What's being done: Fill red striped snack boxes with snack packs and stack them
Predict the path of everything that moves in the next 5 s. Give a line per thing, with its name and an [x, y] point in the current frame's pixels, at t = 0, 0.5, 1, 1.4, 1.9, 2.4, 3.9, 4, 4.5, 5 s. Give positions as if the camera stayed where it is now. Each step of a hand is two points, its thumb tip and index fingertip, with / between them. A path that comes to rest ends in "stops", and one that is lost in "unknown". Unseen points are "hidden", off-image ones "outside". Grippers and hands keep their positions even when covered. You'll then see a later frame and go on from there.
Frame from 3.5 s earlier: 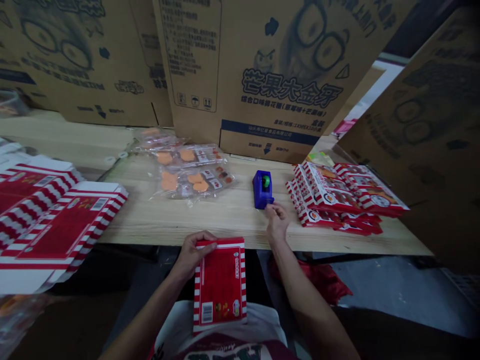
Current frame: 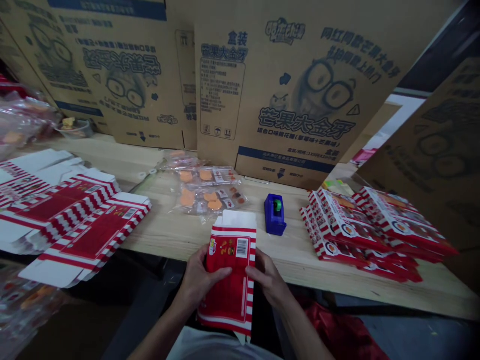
red striped snack box: [229, 275] [227, 269] [230, 291] [231, 298] [231, 308] [234, 304] [200, 286] [198, 289] [201, 293] [177, 254]
left hand: [234, 271]/[227, 253] [217, 248]/[222, 250] [217, 255]/[221, 244] [218, 258]/[219, 240] [223, 251]/[223, 252] [226, 249]/[223, 250] [223, 237]/[218, 238] [226, 242]/[222, 244] [224, 266]/[226, 267] [137, 246]/[133, 245]
right hand: [245, 267]/[240, 247] [242, 262]/[246, 272] [248, 261]/[246, 276] [253, 254]/[252, 242] [252, 257]/[249, 257] [250, 253]/[252, 250] [273, 234]/[271, 240] [255, 243]/[257, 247] unknown

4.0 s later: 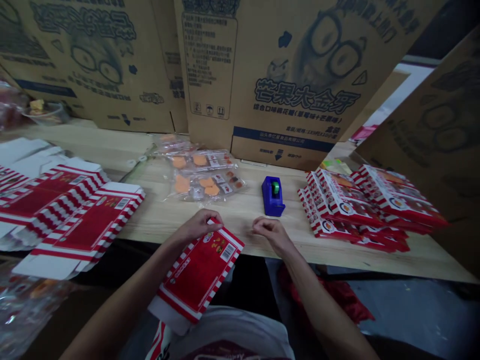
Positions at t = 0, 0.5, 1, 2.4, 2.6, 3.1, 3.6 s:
red striped snack box: [199, 272] [200, 276] [173, 239] [198, 243] [205, 243] [228, 268] [232, 287]
clear snack pack: [222, 185] [222, 185] [217, 184] [255, 238] [249, 237] hidden hidden
left hand: [224, 226]/[221, 229] [223, 250]/[225, 251] [133, 236]/[129, 235] [202, 270]/[212, 224] [211, 270]/[221, 225] [223, 248]/[212, 221] [223, 245]/[218, 252]

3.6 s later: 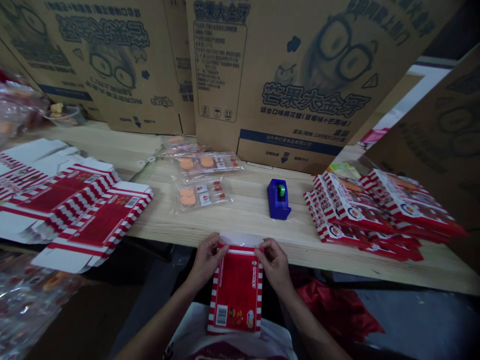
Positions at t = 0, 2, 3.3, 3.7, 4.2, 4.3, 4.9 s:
red striped snack box: [237, 288] [233, 279] [227, 272] [377, 172] [359, 196] stops
red striped snack box: [99, 224] [99, 224] [99, 224] [99, 224] [143, 215] [152, 214] [232, 254]
left hand: [229, 246]/[224, 253] [227, 240]/[226, 238] [216, 237]/[217, 218] unknown
right hand: [257, 249]/[259, 248] [285, 215]/[284, 219] [260, 236]/[263, 229] [399, 207]/[410, 203] [326, 226]/[331, 219] [271, 234]/[271, 221] [250, 240]/[248, 237]

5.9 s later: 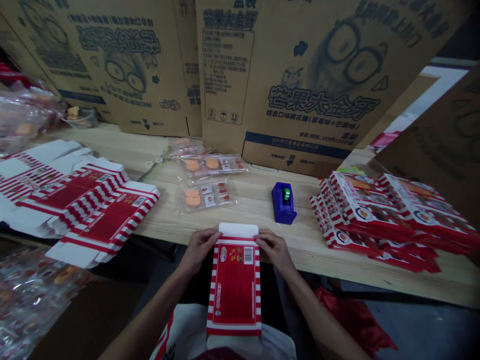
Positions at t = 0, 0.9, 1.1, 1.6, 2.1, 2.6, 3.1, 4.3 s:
red striped snack box: [235, 283] [239, 288] [237, 291] [240, 288] [223, 262] [211, 279] [183, 270] [197, 225]
clear snack pack: [207, 195] [207, 195] [207, 195] [207, 195] [207, 195] [207, 195] [204, 195] [252, 223]
left hand: [222, 235]/[223, 236] [231, 236]/[228, 241] [229, 243]/[228, 245] [231, 245]/[231, 244] [223, 222]/[219, 218] [239, 239]/[239, 237] [182, 228]/[181, 225] [197, 253]/[200, 209]
right hand: [256, 238]/[254, 238] [255, 239]/[258, 240] [257, 248]/[257, 250] [292, 204]/[291, 209] unknown

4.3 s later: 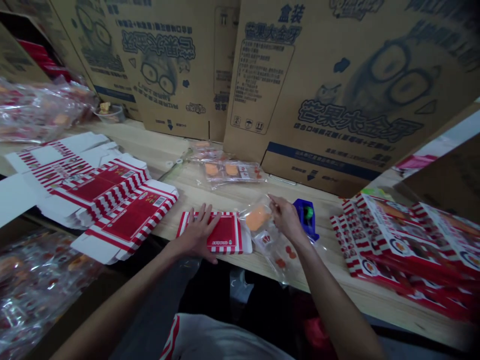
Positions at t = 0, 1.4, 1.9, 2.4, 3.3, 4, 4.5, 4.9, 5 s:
red striped snack box: [214, 233] [230, 241] [251, 300] [249, 310] [247, 314] [249, 317] [254, 314] stops
left hand: [212, 262]/[217, 217] [237, 268]/[224, 222] [242, 273]/[238, 245] [238, 260]/[232, 252] [239, 262]/[234, 263] [242, 269]/[245, 268] [247, 262]/[241, 264] stops
right hand: [273, 204]/[266, 195] [253, 253]/[269, 244] [274, 272]/[276, 257] [268, 267]/[268, 259] [262, 263]/[265, 268] [267, 275]/[265, 279] [313, 227]/[313, 231] [313, 237]/[307, 239] [311, 241]/[305, 243]

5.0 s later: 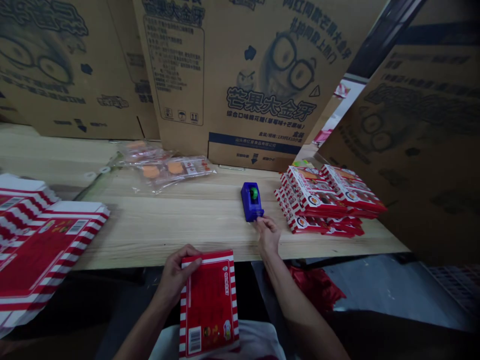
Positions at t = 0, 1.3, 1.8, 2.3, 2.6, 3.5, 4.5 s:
red striped snack box: [209, 304] [221, 305] [333, 161] [323, 185] stops
red striped snack box: [43, 253] [43, 253] [43, 253] [5, 246] [181, 246] [212, 288] [214, 297]
left hand: [202, 259]/[198, 262] [191, 271]/[200, 243] unknown
right hand: [258, 217]/[256, 220] [234, 275]/[237, 273] [355, 195]/[363, 187] [292, 216]/[294, 209] [189, 258]/[190, 234] [232, 245]/[233, 229] [226, 247]/[227, 240]

